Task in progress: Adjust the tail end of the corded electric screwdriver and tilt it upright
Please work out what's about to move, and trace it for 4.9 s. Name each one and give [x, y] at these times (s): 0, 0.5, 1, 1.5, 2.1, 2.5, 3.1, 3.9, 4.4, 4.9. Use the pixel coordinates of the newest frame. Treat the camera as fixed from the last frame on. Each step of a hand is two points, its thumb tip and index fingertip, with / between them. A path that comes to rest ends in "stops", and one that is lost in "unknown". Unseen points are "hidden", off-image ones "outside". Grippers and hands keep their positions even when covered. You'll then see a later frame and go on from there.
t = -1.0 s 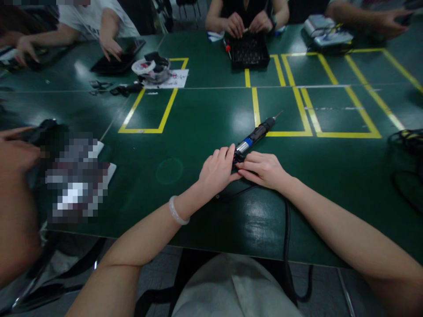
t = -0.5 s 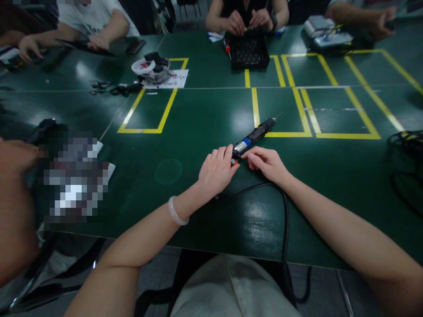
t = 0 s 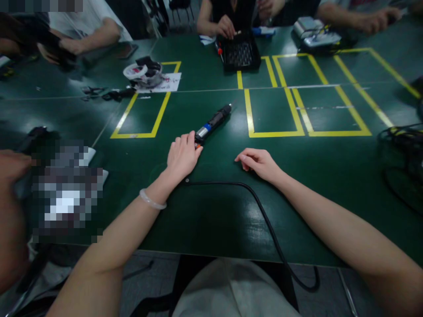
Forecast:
black and blue corded electric screwdriver: [207, 128] [136, 112] [132, 112] [142, 117] [214, 142] [241, 147] [241, 147] [241, 148] [240, 147] [191, 129]
left hand: [201, 147]/[193, 132] [141, 128]/[127, 124] [140, 126]/[124, 126] [144, 131]/[134, 131] [207, 163]/[202, 152] [232, 171]/[228, 156] [232, 174]/[227, 154] [233, 173]/[227, 154] [229, 170]/[225, 151] [187, 150]/[178, 136]
right hand: [239, 157]/[236, 163] [237, 158]/[235, 165] [237, 159]/[234, 165] [236, 160]/[234, 166] [235, 166]/[233, 165] [233, 168]/[234, 166] [232, 172]/[233, 168] [234, 174]/[230, 174] [240, 156]/[239, 163] [238, 158]/[237, 165]

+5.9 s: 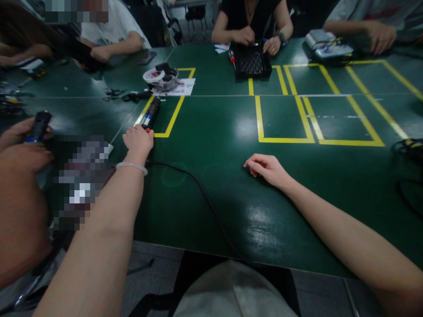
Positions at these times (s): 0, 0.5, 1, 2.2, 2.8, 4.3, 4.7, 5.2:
black and blue corded electric screwdriver: [148, 116] [155, 120] [207, 135] [247, 150] [248, 151] [160, 114] [155, 113] [158, 115]
left hand: [154, 129]/[139, 129] [159, 133]/[147, 132] [206, 151]/[197, 147] [239, 177]/[235, 156] [241, 175]/[235, 158] [163, 128]/[151, 125] [162, 123]/[146, 123] [161, 129]/[151, 127]
right hand: [247, 164]/[246, 169] [246, 164]/[245, 170] [245, 167]/[247, 171] [243, 175]/[242, 174] [244, 168]/[246, 171] [246, 163]/[248, 169] stops

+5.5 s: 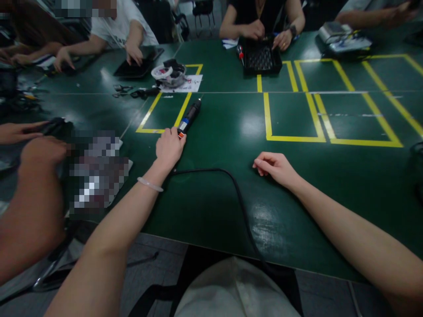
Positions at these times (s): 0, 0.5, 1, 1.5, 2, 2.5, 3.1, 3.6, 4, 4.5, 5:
black and blue corded electric screwdriver: [186, 121] [239, 141] [253, 146] [252, 147] [252, 146] [249, 144] [199, 118] [161, 107] stops
left hand: [185, 136]/[177, 132] [232, 160]/[226, 150] [244, 172]/[240, 154] [246, 176]/[240, 154] [246, 171]/[239, 154] [240, 166]/[235, 150] [196, 136]/[188, 127] [163, 122]/[152, 117] stops
right hand: [253, 161]/[255, 169] [250, 167]/[248, 162] [246, 166]/[248, 165] [247, 170]/[242, 170] [248, 176]/[241, 170] [260, 156]/[253, 154] [257, 159]/[252, 163] [255, 160]/[251, 163] stops

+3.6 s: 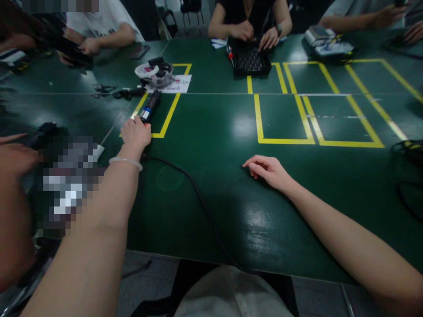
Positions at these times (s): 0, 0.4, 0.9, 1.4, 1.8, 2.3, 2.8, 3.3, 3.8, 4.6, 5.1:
black and blue corded electric screwdriver: [147, 110] [147, 110] [148, 111] [148, 111] [149, 111] [163, 122] [218, 144] [251, 154] stops
left hand: [150, 126]/[137, 121] [151, 127]/[137, 121] [150, 127]/[138, 123] [150, 128]/[138, 124] [149, 125]/[141, 123] [163, 137]/[156, 134] [213, 165]/[208, 152] [239, 177]/[239, 160] [239, 184]/[238, 161] [237, 184]/[236, 160] [242, 182]/[235, 159]
right hand: [247, 165]/[244, 169] [247, 167]/[243, 170] [246, 167]/[243, 170] [246, 167]/[243, 170] [246, 168]/[243, 171] [246, 168]/[243, 171] [245, 170]/[247, 172] [240, 179]/[237, 176] [243, 165]/[246, 170] [243, 184]/[243, 184] [244, 183]/[243, 186]

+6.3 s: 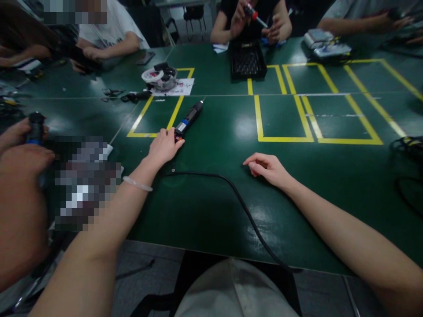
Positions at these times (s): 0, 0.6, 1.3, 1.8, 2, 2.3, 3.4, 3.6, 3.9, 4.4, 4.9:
black and blue corded electric screwdriver: [185, 122] [159, 112] [160, 115] [194, 134] [221, 144] [242, 150] [244, 151] [245, 151] [245, 151] [245, 152] [231, 144]
left hand: [183, 141]/[175, 133] [163, 125]/[149, 122] [164, 127]/[153, 126] [194, 149]/[185, 147] [217, 162]/[209, 159] [234, 172]/[229, 166] [238, 179]/[233, 161] [237, 180]/[233, 159] [236, 181]/[233, 158] [239, 177]/[233, 158] [222, 166]/[218, 150]
right hand: [248, 165]/[245, 166] [247, 165]/[243, 166] [245, 165]/[243, 168] [245, 166]/[248, 173] [244, 167]/[246, 171] [241, 176]/[235, 170] [240, 176]/[241, 175] [240, 179]/[238, 178] [238, 182]/[239, 182] [243, 177]/[237, 177] [249, 160]/[246, 166]

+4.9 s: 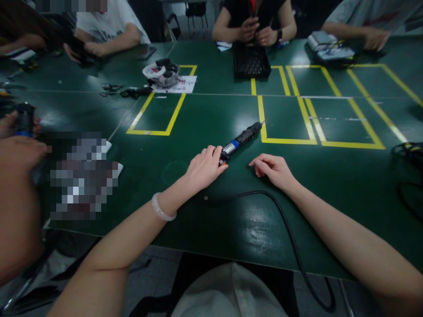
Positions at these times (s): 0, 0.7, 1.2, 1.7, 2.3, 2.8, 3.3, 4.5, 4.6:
black and blue corded electric screwdriver: [235, 144] [166, 111] [162, 110] [172, 116] [247, 149] [253, 152] [253, 152] [218, 132] [204, 125]
left hand: [225, 166]/[221, 150] [168, 126]/[156, 122] [165, 127]/[152, 122] [173, 131]/[164, 128] [237, 168]/[232, 160] [243, 177]/[239, 158] [243, 179]/[239, 158] [210, 150]/[204, 136] [199, 143]/[190, 131]
right hand: [254, 161]/[250, 167] [253, 162]/[249, 168] [251, 163]/[248, 169] [250, 163]/[247, 168] [244, 175]/[238, 164] [245, 168]/[249, 170] [244, 179]/[243, 178] [252, 163]/[250, 168] [252, 164]/[249, 168]

